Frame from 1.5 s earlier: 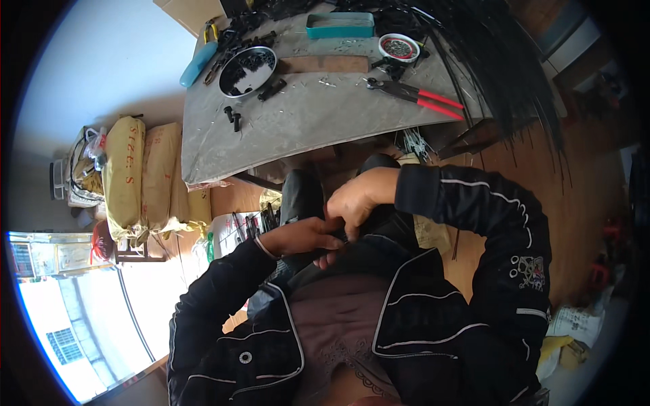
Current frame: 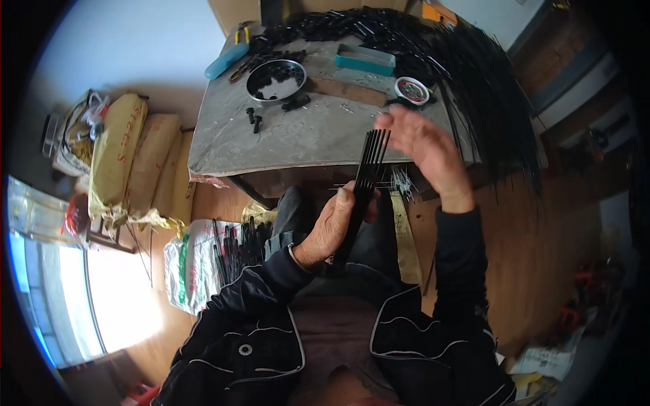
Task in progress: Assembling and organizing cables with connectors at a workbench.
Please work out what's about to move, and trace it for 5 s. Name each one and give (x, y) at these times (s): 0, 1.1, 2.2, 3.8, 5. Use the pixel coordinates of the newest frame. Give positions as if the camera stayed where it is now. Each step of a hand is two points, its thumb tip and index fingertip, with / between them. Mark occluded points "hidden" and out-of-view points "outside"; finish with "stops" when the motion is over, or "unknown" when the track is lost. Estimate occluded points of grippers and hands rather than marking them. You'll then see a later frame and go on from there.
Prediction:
bundle of thin black rods with wire: (363, 198) (349, 229) (364, 204) (352, 221) (334, 230)
long black plastic sleeve: hidden hidden hidden (321, 174) (295, 157)
left hand: (348, 187)/(377, 196) (351, 199)/(361, 185) (299, 36)/(301, 34) (336, 190)/(340, 189) (317, 165)/(321, 159)
right hand: (412, 136)/(388, 127) (371, 210)/(366, 205) (357, 209)/(345, 201) (353, 204)/(343, 201) (333, 208)/(324, 199)

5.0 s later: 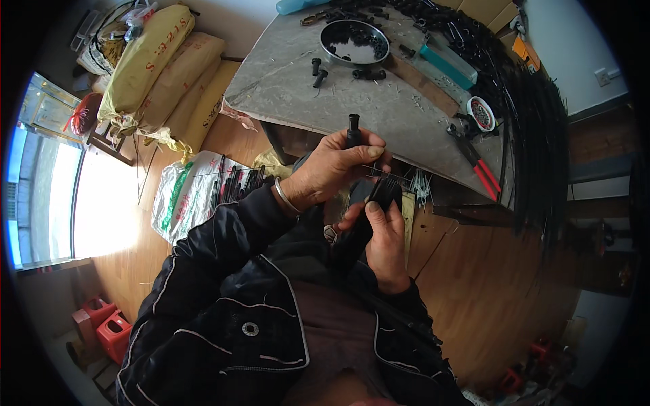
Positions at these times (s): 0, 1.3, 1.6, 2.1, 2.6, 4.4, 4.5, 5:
long black plastic sleeve: (353, 132) (356, 131) (357, 131) (357, 131) (359, 136) (343, 157) (335, 146) (348, 158)
left hand: (374, 150)/(380, 145) (377, 148)/(382, 146) (378, 149)/(384, 147) (378, 149)/(382, 144) (381, 154)/(384, 146) (370, 176)/(378, 169) (355, 162)/(364, 150) (371, 173)/(368, 171)

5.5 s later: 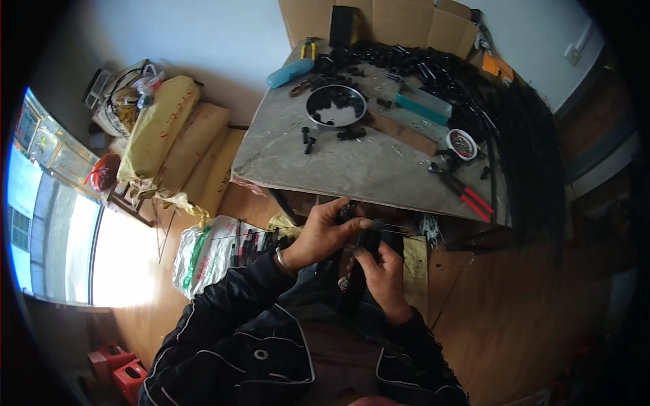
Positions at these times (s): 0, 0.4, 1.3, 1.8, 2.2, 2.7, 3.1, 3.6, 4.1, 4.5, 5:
bundle of thin black rods with wire: (359, 269) (362, 266) (390, 244) (386, 254) (368, 262) (363, 263) (362, 264) (362, 263) (369, 264) (363, 265) (359, 266)
long black plastic sleeve: (346, 212) (350, 208) (384, 98) (384, 190) (351, 204) (351, 196) (352, 195) (352, 196) (331, 203) (335, 213) (335, 220)
small black plastic connector: (384, 103) (384, 103) hidden hidden (363, 232) hidden hidden hidden (372, 209) (363, 210) (360, 211)
left hand: (367, 222)/(363, 221) (372, 219)/(367, 221) (383, 106)/(380, 99) (385, 206)/(385, 201) (365, 215)/(375, 213) (368, 206)/(377, 203) (371, 205)/(374, 204) (375, 209)/(374, 206) (354, 214)/(363, 210) (360, 229)/(361, 215) (360, 230)/(364, 220)
right hand: (358, 249)/(356, 248) (364, 245)/(360, 244) (386, 238)/(382, 237) (387, 243)/(381, 244) (370, 245)/(363, 245) (367, 244)/(361, 245) (366, 246)/(359, 248) (364, 245)/(359, 245) (368, 242)/(365, 239) (360, 247)/(361, 243) (355, 248)/(354, 253)

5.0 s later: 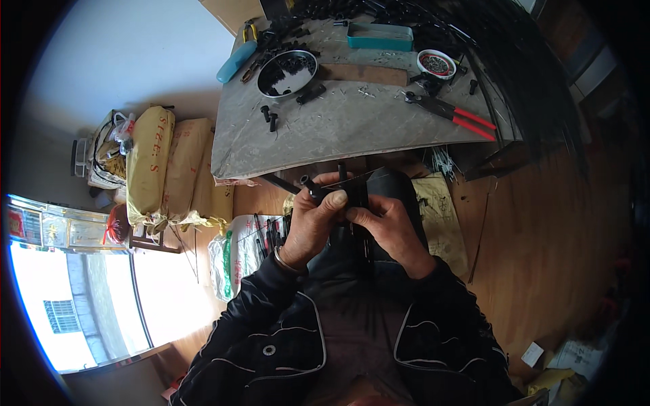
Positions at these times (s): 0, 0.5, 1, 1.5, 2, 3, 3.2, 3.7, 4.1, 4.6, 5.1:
bundle of thin black rods with wire: (357, 228) (359, 235) (360, 237) (356, 235) (357, 237) (353, 235) (360, 232) (364, 234) (365, 238) (375, 223) (340, 201)
long black plastic sleeve: (314, 190) (318, 201) (330, 134) (350, 150) (346, 150) (341, 155) (348, 158) (347, 164) (354, 168) (375, 144) (347, 142)
small black plastic connector: (342, 171) (347, 183) (354, 173) hidden hidden hidden hidden hidden hidden hidden hidden
left hand: (343, 192)/(346, 178) (346, 198)/(349, 188) (306, 119)/(344, 133) (349, 148)/(369, 145) (351, 155)/(364, 143) (333, 152)/(352, 144) (348, 186)/(351, 168) (352, 195)/(353, 176) (354, 200)/(364, 179) (377, 292)/(387, 220) (354, 170)/(350, 153)
right hand: (348, 211)/(351, 215) (348, 212)/(351, 194) (348, 202)/(349, 190) (352, 201)/(352, 194) (348, 197)/(350, 193) (348, 195)/(349, 190) (350, 193)/(348, 187) (352, 207)/(352, 202) (361, 214)/(346, 200) (366, 182)/(362, 178) (350, 179)/(355, 158)

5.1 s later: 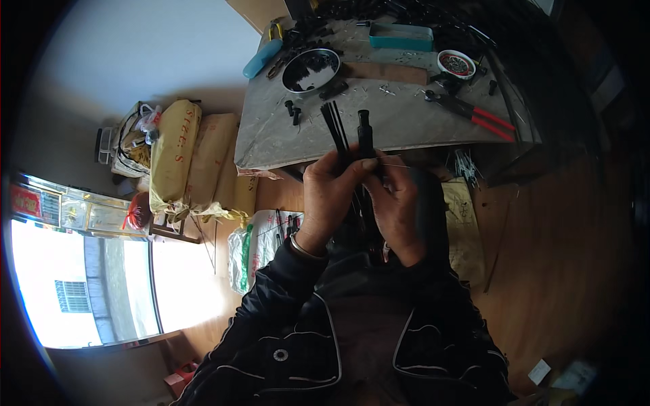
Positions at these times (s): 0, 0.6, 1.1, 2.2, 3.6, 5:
bundle of thin black rods with wire: (355, 193) (353, 195) (351, 193) (356, 204) (366, 202) (363, 198)
long black plastic sleeve: (365, 135) (356, 141) (355, 139) (359, 148) (373, 148) (367, 140)
left hand: (370, 163)/(367, 146) (362, 173)/(356, 155) (354, 168)/(351, 152) (363, 181)/(364, 162) (364, 171)/(386, 161) (363, 160)/(380, 152)
right hand: (366, 172)/(372, 151) (364, 181)/(362, 186) (364, 180)/(364, 184) (363, 189)/(366, 196) (370, 191)/(369, 167) (383, 168)/(383, 161)

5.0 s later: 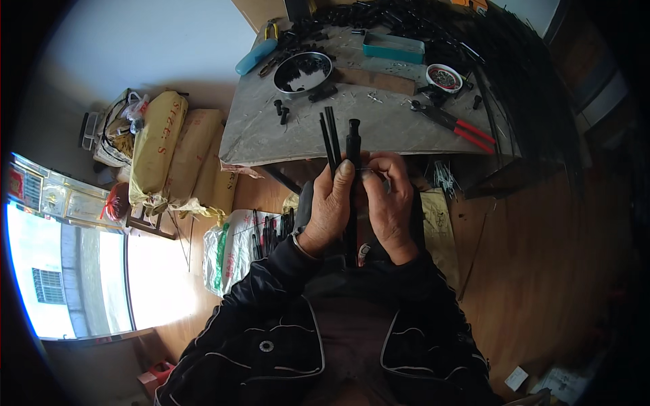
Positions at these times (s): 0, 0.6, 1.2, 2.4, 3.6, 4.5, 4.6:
red-handled cutting pliers: (454, 124) (454, 124) (454, 124) (454, 124) (454, 124) (410, 203) (409, 204)
left hand: (348, 162)/(364, 155) (347, 161)/(362, 155) (345, 160)/(363, 157) (345, 163)/(364, 165) (339, 169)/(359, 169) stops
right hand: (367, 170)/(367, 164) (370, 177)/(368, 177) (370, 179)/(375, 169) (375, 178)/(379, 178) (421, 150)/(422, 150) (419, 204)/(428, 190) (419, 203)/(427, 189)

